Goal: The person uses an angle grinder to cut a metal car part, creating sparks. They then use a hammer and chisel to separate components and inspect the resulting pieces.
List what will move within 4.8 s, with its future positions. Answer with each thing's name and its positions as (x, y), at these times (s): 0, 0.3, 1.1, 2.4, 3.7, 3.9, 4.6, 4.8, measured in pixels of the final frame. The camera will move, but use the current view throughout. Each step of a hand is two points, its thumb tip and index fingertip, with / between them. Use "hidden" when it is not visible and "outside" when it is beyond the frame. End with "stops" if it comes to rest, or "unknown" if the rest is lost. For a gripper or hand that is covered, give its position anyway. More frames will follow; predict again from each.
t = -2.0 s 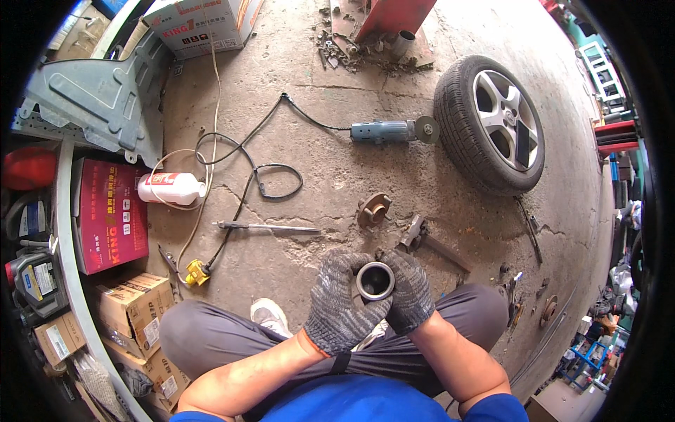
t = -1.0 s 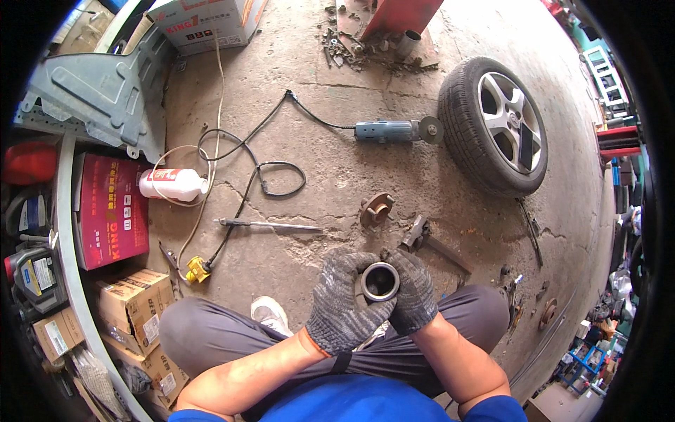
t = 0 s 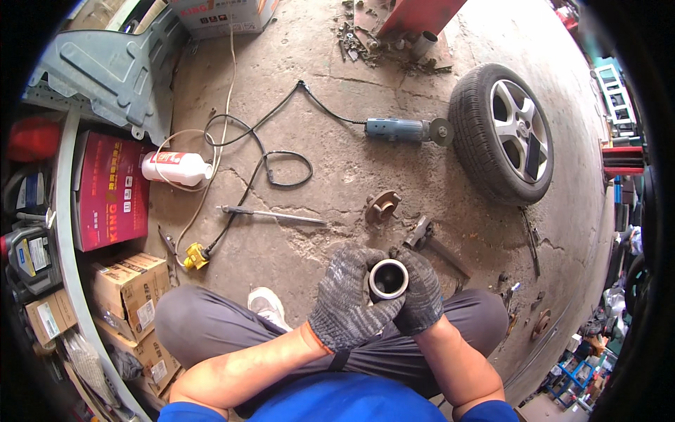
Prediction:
steel bearing ring: (388, 279) (390, 278) (393, 279) (380, 265) (579, 248) (561, 226) (413, 240) hidden
left hand: (399, 297)/(386, 260) (401, 296)/(388, 259) (403, 297)/(389, 261) (391, 285)/(374, 244) (285, 172)/(381, 177) (306, 176)/(395, 186) (407, 272)/(409, 232) (403, 252)/(405, 240)
right hand: (369, 287)/(373, 267) (370, 287)/(374, 265) (369, 289)/(374, 269) (395, 258)/(380, 252) (588, 252)/(579, 261) (570, 227)/(562, 232) (417, 247)/(409, 241) (405, 252)/(396, 245)

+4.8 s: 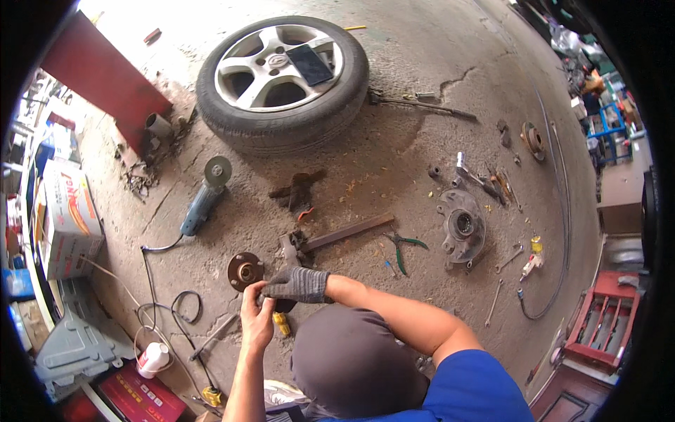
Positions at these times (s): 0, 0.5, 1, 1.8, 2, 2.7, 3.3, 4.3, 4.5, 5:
black smartphone: (309, 64) (309, 64) (309, 64) (309, 64) (309, 64) (309, 64) (309, 64) (309, 64) (307, 61) (295, 64)
left hand: (273, 298)/(268, 286) (277, 330)/(271, 329) (286, 323)/(274, 327) (290, 324)/(275, 328) (285, 332)/(271, 337) (296, 335)/(283, 334) (288, 350)/(276, 347) (251, 374)/(246, 367) (254, 384)/(248, 376) (236, 395)/(251, 390)
right hand: (270, 299)/(268, 295) (293, 320)/(280, 320) (298, 294)/(287, 303) (303, 315)/(292, 316) (310, 312)/(298, 314) (336, 296)/(326, 298) (354, 297)/(344, 294) (282, 123)/(284, 109) (306, 80)/(326, 59) (279, 89)/(295, 79)

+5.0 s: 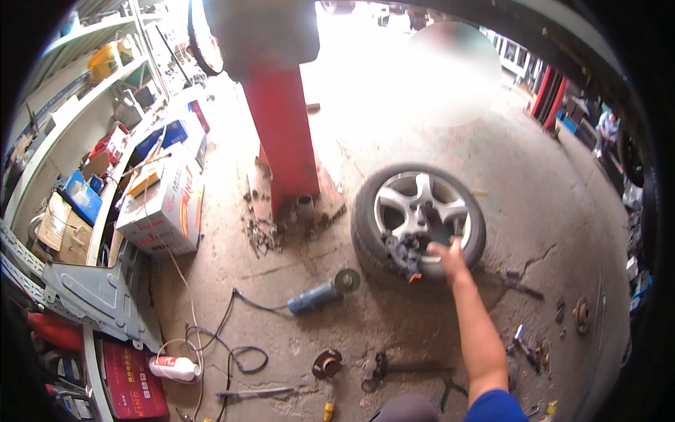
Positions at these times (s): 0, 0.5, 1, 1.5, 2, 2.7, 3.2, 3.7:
black smartphone: (438, 229) outside hidden hidden hidden hidden hidden hidden

